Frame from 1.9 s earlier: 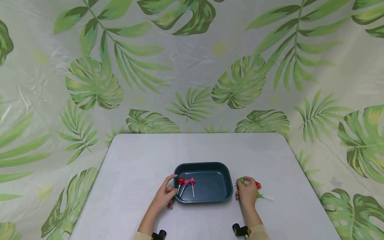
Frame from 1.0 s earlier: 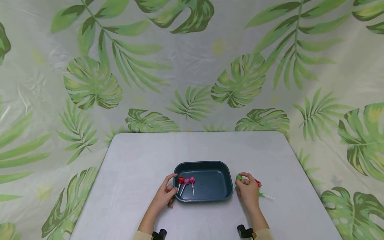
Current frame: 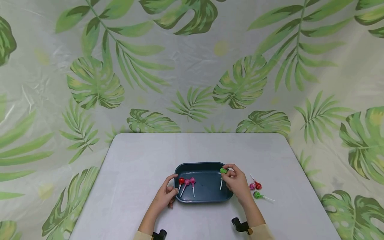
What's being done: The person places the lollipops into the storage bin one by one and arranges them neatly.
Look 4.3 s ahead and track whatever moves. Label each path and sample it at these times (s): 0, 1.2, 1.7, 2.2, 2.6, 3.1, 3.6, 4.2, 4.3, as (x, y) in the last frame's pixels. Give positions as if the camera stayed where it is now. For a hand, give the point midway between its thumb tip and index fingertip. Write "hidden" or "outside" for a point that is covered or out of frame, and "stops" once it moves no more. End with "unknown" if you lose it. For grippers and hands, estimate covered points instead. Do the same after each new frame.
green lollipop: (223, 172) (201, 176) (198, 180) (198, 181) stops
right hand: (224, 170) (203, 174) (200, 177) (199, 180) (200, 181) (200, 180) (202, 172) (216, 166) (219, 165)

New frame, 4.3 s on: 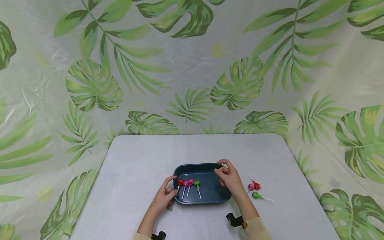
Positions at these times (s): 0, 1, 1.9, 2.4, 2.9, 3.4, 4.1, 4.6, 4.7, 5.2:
pink lollipop: (251, 187) (251, 187) (251, 187) (251, 187) (249, 189) (248, 190) (242, 179) (230, 175) (227, 175) (212, 177)
right hand: (218, 166) (246, 180) (251, 185) (251, 186) (250, 186) (249, 186) (242, 177) (231, 173) (227, 172) (213, 175)

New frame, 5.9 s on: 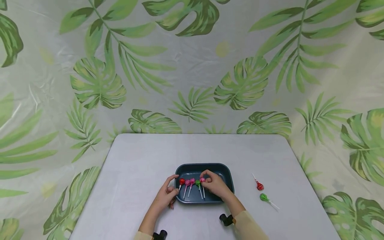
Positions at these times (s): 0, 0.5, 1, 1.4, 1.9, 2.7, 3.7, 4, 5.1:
right hand: (203, 179) (203, 180) (204, 181) (204, 181) (208, 174) (230, 172) (251, 177) (255, 181) (264, 189)

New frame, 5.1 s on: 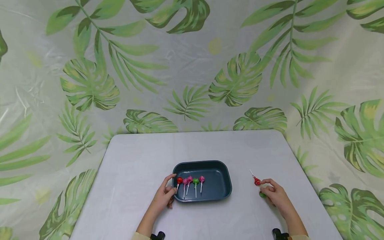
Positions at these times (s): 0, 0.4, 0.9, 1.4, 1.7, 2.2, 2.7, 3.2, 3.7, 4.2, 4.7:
green lollipop: (262, 195) (262, 193) (263, 193) (262, 192) (259, 189) (251, 181) (236, 174) (218, 174) (208, 177) (209, 179) (207, 181)
right hand: (261, 184) (262, 189) (262, 191) (260, 189) (259, 186) (252, 178) (238, 171) (221, 171) (210, 174) (209, 176) (209, 179)

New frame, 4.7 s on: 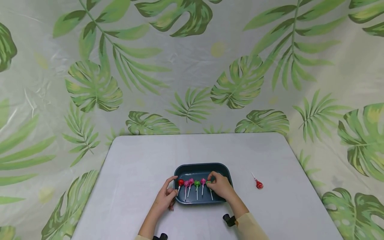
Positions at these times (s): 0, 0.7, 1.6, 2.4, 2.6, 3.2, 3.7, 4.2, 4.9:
right hand: (210, 182) (209, 182) (217, 171) (245, 170) (251, 172) (261, 179) stops

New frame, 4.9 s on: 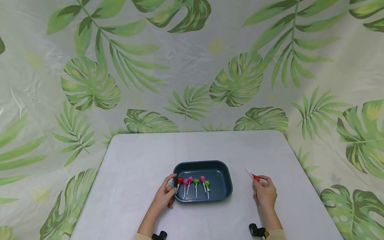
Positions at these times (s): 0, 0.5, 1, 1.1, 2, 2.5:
red lollipop: (256, 177) (246, 169) (223, 167) (217, 167) (203, 172) (202, 173)
right hand: (258, 177) (249, 168) (224, 167) (220, 167) (206, 171) (205, 172)

